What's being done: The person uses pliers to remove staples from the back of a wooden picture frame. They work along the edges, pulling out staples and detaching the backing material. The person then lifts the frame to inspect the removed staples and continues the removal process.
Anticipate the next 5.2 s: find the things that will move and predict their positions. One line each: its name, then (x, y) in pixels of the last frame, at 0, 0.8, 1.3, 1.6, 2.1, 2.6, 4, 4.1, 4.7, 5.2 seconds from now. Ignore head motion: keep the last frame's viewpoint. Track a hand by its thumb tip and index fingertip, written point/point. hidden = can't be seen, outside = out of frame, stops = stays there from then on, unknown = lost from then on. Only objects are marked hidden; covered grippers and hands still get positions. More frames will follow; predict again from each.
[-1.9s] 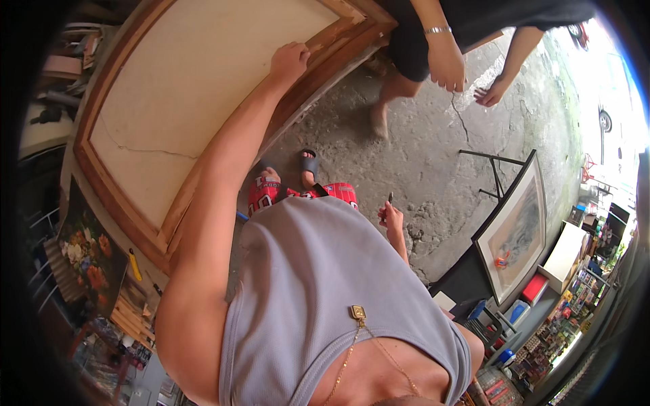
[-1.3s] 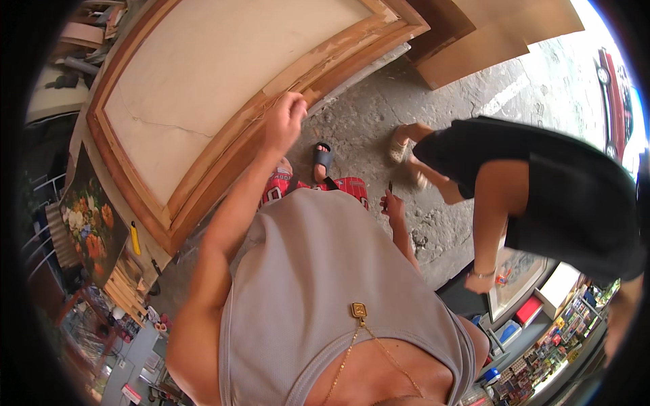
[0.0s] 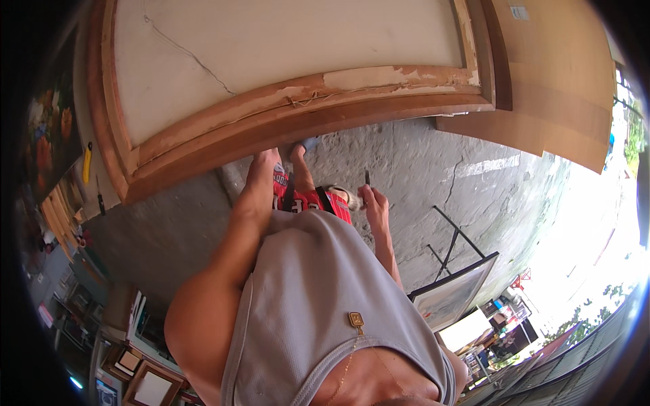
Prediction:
dark metal pliers: (368, 183) (300, 114) (303, 113) (303, 112) (339, 164) (300, 112) (289, 126) (290, 122) (302, 99) (299, 104)
left hand: (279, 137)/(281, 139) (271, 124)/(269, 125) (273, 98)/(265, 94) (279, 67)/(266, 56) (277, 65)/(262, 53) (275, 63)/(261, 55) (278, 68)/(262, 55) (274, 67)/(258, 56) (266, 65)/(254, 58) (269, 66)/(257, 59)
right hand: (366, 187)/(359, 193) (312, 113)/(312, 133) (314, 110)/(319, 132) (312, 110)/(320, 129) (349, 161)/(338, 183) (311, 105)/(310, 127) (301, 117)/(285, 130) (301, 115)/(285, 127) (294, 108)/(305, 113) (292, 118)/(309, 118)

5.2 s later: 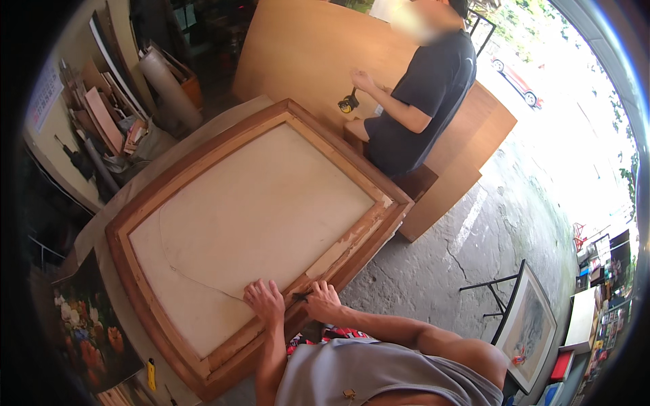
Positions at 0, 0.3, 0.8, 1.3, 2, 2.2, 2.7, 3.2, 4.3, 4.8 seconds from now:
dark metal pliers: (303, 296) (303, 297) (310, 297) (320, 300) (308, 301) (308, 301) (312, 301) (313, 303) (308, 301) (307, 300)
right hand: (304, 307)/(314, 301) (304, 309)/(312, 305) (311, 304)/(318, 299) (325, 303)/(330, 298) (312, 294)/(315, 305) (312, 296)/(318, 307) (319, 297)/(323, 309) (321, 301)/(322, 316) (320, 297)/(326, 310) (317, 297)/(319, 307)

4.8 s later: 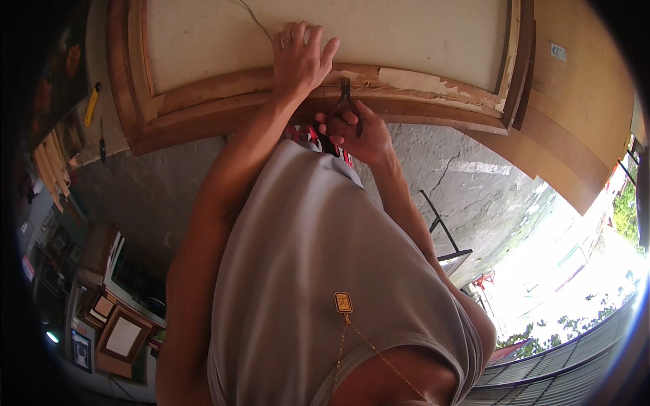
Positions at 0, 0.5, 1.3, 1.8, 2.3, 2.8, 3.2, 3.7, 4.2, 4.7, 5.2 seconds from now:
dark metal pliers: (345, 95) (346, 94) (350, 92) (351, 89) (391, 136) (365, 188) (353, 184) (270, 221) (287, 207) (361, 182) (328, 125)
left hand: (335, 40)/(322, 29) (335, 41)/(321, 30) (336, 41)/(322, 30) (335, 40)/(321, 29) (331, 38)/(319, 26) (390, 178)/(380, 165) (350, 114)/(339, 123) (333, 39)/(332, 51) (334, 105)/(329, 87) (355, 138)/(355, 129) (322, 124)/(333, 113)
right hand: (358, 101)/(353, 118) (356, 96)/(357, 121) (358, 91)/(349, 108) (364, 86)/(365, 111) (400, 145)/(371, 151) (375, 181)/(358, 194) (355, 190)/(339, 199) (274, 222)/(262, 226) (291, 209)/(278, 210) (360, 182)/(347, 189) (339, 142)/(329, 143)

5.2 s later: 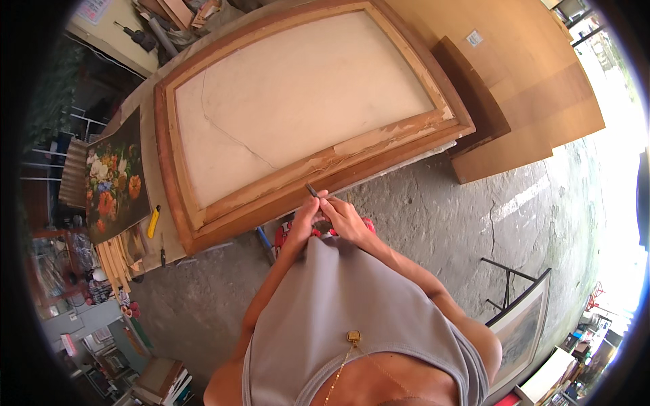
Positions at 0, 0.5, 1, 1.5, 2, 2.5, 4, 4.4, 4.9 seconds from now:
dark metal pliers: (315, 194) (339, 175) (465, 122) (451, 114) (453, 112) (460, 121) (311, 165) (292, 172) (283, 172)
wood-framed canvas panel: (289, 96) (289, 96) (289, 96) (319, 87) (327, 81) (312, 88) (279, 122) stops
left hand: (314, 198)/(325, 193) (286, 193)/(285, 187) (397, 151)/(389, 135) (399, 142)/(395, 123) (406, 136)/(400, 118) (416, 135)/(401, 114) (271, 161)/(270, 158) (272, 163)/(270, 163) (275, 162)/(272, 164)
right hand: (324, 200)/(325, 210) (344, 180)/(342, 197) (457, 128)/(462, 131) (451, 123)/(454, 119) (454, 123)/(456, 117) (452, 126)/(455, 126) (313, 170)/(323, 179) (297, 168)/(294, 185) (293, 170)/(296, 183)

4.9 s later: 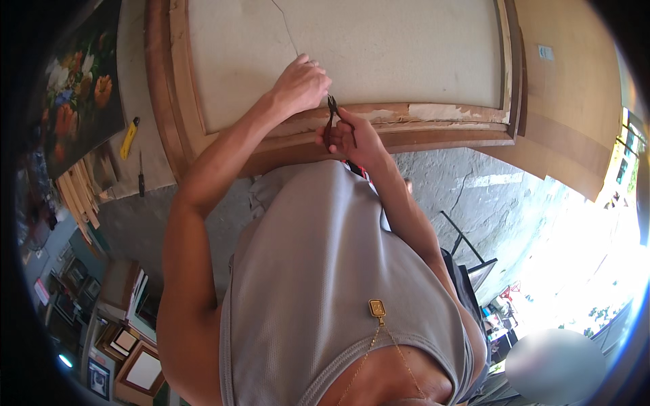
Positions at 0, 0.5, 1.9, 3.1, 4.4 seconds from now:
dark metal pliers: (333, 110) (334, 112) (345, 123) (332, 110) (329, 109)
thin metal hanging wire: (295, 47) (303, 47) (300, 63) (306, 41) (296, 46)
left hand: (323, 90)/(317, 91) (326, 93)/(318, 92) (297, 148)/(300, 138) (319, 84)/(320, 86) (316, 91)/(309, 86)
right hand: (345, 109)/(350, 132) (342, 114)/(345, 136) (353, 123)/(333, 139) (340, 111)/(326, 127) (327, 115)/(334, 132)

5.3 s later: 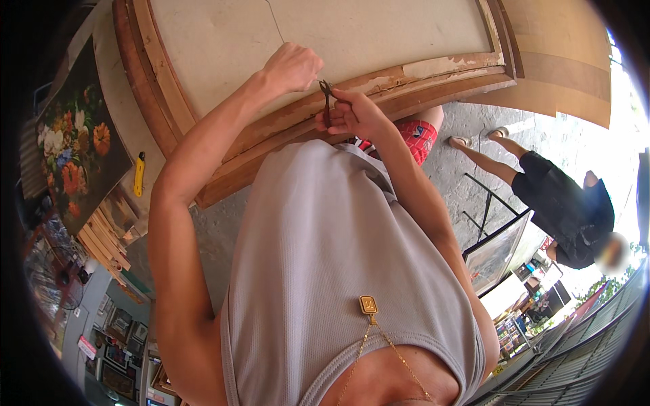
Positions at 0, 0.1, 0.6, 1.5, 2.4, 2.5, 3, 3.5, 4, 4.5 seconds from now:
dark metal pliers: (327, 93) (327, 91) (331, 93) (326, 89) (324, 87) (324, 87) (340, 78) (335, 77) stops
thin metal hanging wire: (281, 37) (281, 34) (278, 33) (282, 32) (271, 36) (272, 36) (279, 31) (297, 25) (290, 25) (285, 28)
right hand: (336, 89)/(348, 110) (336, 86)/(349, 108) (337, 91)/(333, 112) (330, 90)/(329, 112) (326, 93)/(339, 107) (325, 94)/(338, 109) (343, 86)/(357, 95) (339, 83)/(355, 84) (340, 75)/(356, 73) (337, 73)/(357, 75)

